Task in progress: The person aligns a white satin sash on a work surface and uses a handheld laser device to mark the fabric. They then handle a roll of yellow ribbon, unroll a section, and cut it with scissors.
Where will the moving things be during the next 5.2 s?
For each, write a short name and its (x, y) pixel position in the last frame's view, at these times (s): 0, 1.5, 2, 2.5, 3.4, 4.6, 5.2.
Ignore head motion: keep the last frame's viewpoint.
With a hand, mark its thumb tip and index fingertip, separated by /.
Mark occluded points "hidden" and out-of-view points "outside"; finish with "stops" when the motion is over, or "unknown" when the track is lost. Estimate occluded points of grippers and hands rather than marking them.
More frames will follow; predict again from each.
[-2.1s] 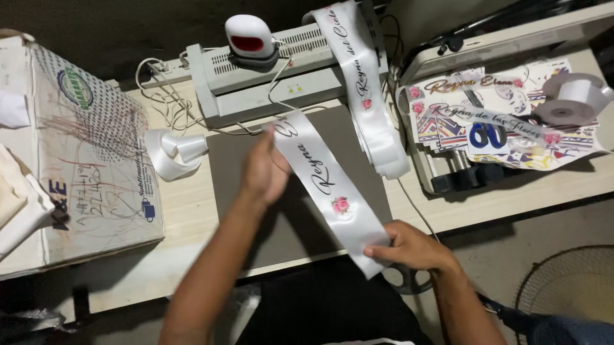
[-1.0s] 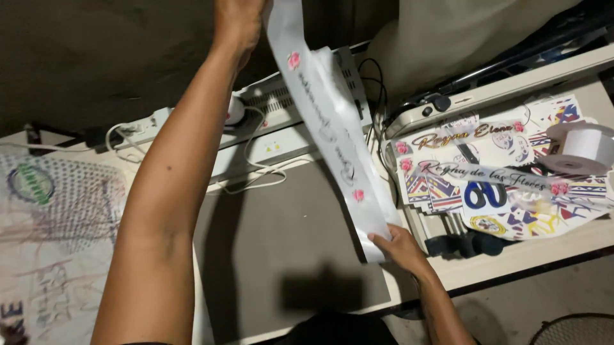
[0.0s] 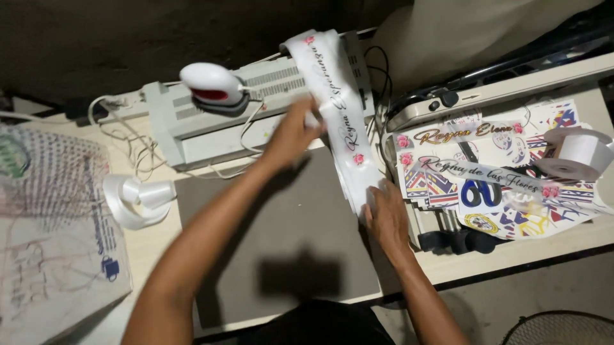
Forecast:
plain white satin ribbon strip: (136, 199) (84, 192) outside (134, 196) (214, 232) (268, 306) (270, 275)
curled white satin ribbon: hidden (158, 179) (98, 211) (143, 199) stops
left hand: (324, 128)/(317, 105) (107, 187)/(68, 179) outside (179, 244)/(172, 234) (237, 249)/(246, 240) (232, 291)/(222, 294) (209, 270)/(204, 279)
right hand: (367, 204)/(374, 186) (283, 238)/(289, 219) (240, 241)/(244, 210) (243, 247)/(244, 227) (245, 257)/(252, 207) (297, 300)/(328, 294) (341, 275)/(368, 266)

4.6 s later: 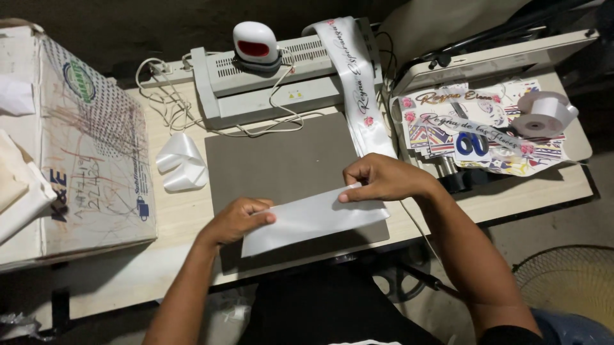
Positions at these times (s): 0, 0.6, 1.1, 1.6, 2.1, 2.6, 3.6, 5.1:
plain white satin ribbon strip: (312, 217) (308, 202) (290, 204) (289, 185) (281, 210) (323, 186) (294, 187) (276, 189)
left hand: (274, 218)/(262, 228) (250, 208)/(243, 222) (226, 204)/(224, 212) (228, 200)/(221, 211) (243, 192)/(246, 200) (298, 213)/(309, 211) (229, 196)/(230, 196) (227, 191)/(222, 193)
right hand: (340, 199)/(364, 197) (371, 191)/(393, 185) (367, 187)/(363, 192) (345, 188)/(359, 196) (303, 215)/(308, 209) (326, 138)/(327, 143) (358, 175)/(363, 172) (322, 175)/(331, 181)

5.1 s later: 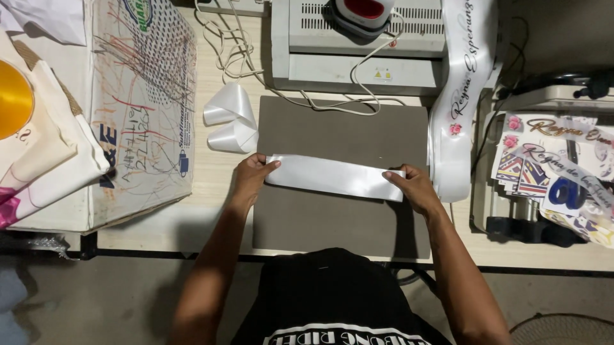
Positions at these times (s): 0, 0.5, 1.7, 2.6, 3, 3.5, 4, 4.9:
plain white satin ribbon strip: (334, 177) (337, 168) (335, 164) (340, 155) (342, 156) (346, 170) (352, 176) (368, 170)
left hand: (278, 163)/(272, 163) (281, 159)/(280, 159) (272, 152)/(276, 156) (269, 146)/(271, 151) (269, 146)/(271, 149) (338, 170)/(336, 154) (371, 161)/(364, 161) (374, 161)/(372, 160)
right hand: (386, 175)/(394, 184) (390, 170)/(391, 165) (394, 164)/(396, 163) (410, 151)/(408, 151) (412, 150)/(409, 151) (388, 161)/(385, 158) (381, 162)/(379, 162) (404, 179)/(382, 175)

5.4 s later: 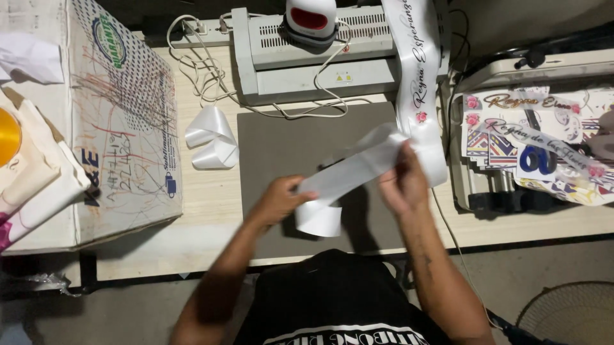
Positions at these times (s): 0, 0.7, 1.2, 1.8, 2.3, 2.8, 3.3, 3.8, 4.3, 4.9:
plain white satin ribbon strip: (345, 175) (336, 191) (332, 198) (331, 198) (331, 199) (323, 205) stops
Reyna de las Flores transfer strip: (535, 140) (535, 140) (535, 140) (535, 140) (535, 140) (535, 140) (521, 159) (520, 167) (523, 166) (362, 177)
left hand: (317, 195)/(314, 190) (217, 195)/(214, 193) (216, 198)/(208, 191) (213, 201)/(204, 193) (214, 201)/(204, 195) (284, 186)/(279, 177) (437, 183)/(440, 172) (449, 173)/(451, 163) (483, 158)/(470, 124) (299, 158)/(303, 159)
right hand: (407, 144)/(397, 137) (460, 183)/(465, 181) (447, 188)/(451, 190) (447, 188)/(452, 192) (443, 193)/(458, 189) (500, 161)/(508, 160) (487, 150)/(498, 136) (500, 147)/(501, 144) (520, 151)/(515, 146) (435, 203)/(434, 201)

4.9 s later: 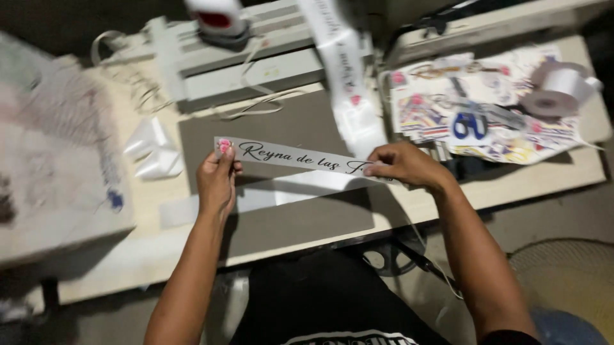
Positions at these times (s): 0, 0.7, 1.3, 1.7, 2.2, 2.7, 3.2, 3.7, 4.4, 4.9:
Reyna de las Flores transfer strip: (305, 160) (281, 181) (282, 185) stops
left hand: (230, 150)/(235, 150) (204, 201)/(205, 204) (211, 205)/(207, 210) stops
right hand: (364, 173)/(366, 172) (336, 173)/(338, 174) (334, 175)/(344, 176) (336, 176)/(348, 174) (345, 174)/(356, 162) (340, 176)/(352, 163) (340, 176)/(355, 162) stops

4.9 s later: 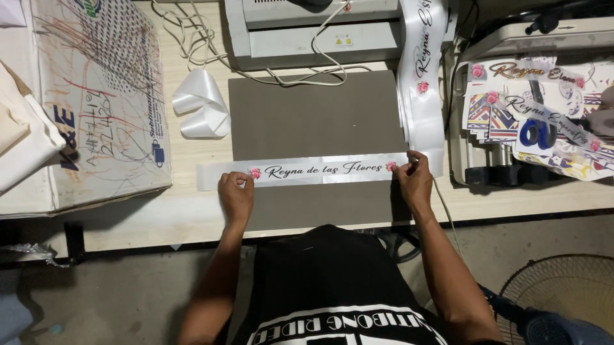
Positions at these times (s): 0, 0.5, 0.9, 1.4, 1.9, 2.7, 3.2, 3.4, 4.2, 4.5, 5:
left hand: (252, 177)/(246, 180) (251, 177)/(246, 181) (252, 177)/(246, 180) (251, 177)/(245, 180) (252, 177)/(247, 180) (251, 177)/(245, 180) (252, 177)/(252, 178) (258, 184)/(255, 176) (275, 202)/(260, 181) stops
right hand: (392, 166)/(411, 154) (392, 167)/(409, 154) (392, 167)/(410, 155) (393, 167)/(411, 155) (393, 168)/(409, 158) (391, 168)/(408, 159) (393, 171)/(397, 170) (394, 180)/(397, 173) (383, 191)/(395, 172) (383, 190)/(397, 171) (394, 175)/(399, 169)

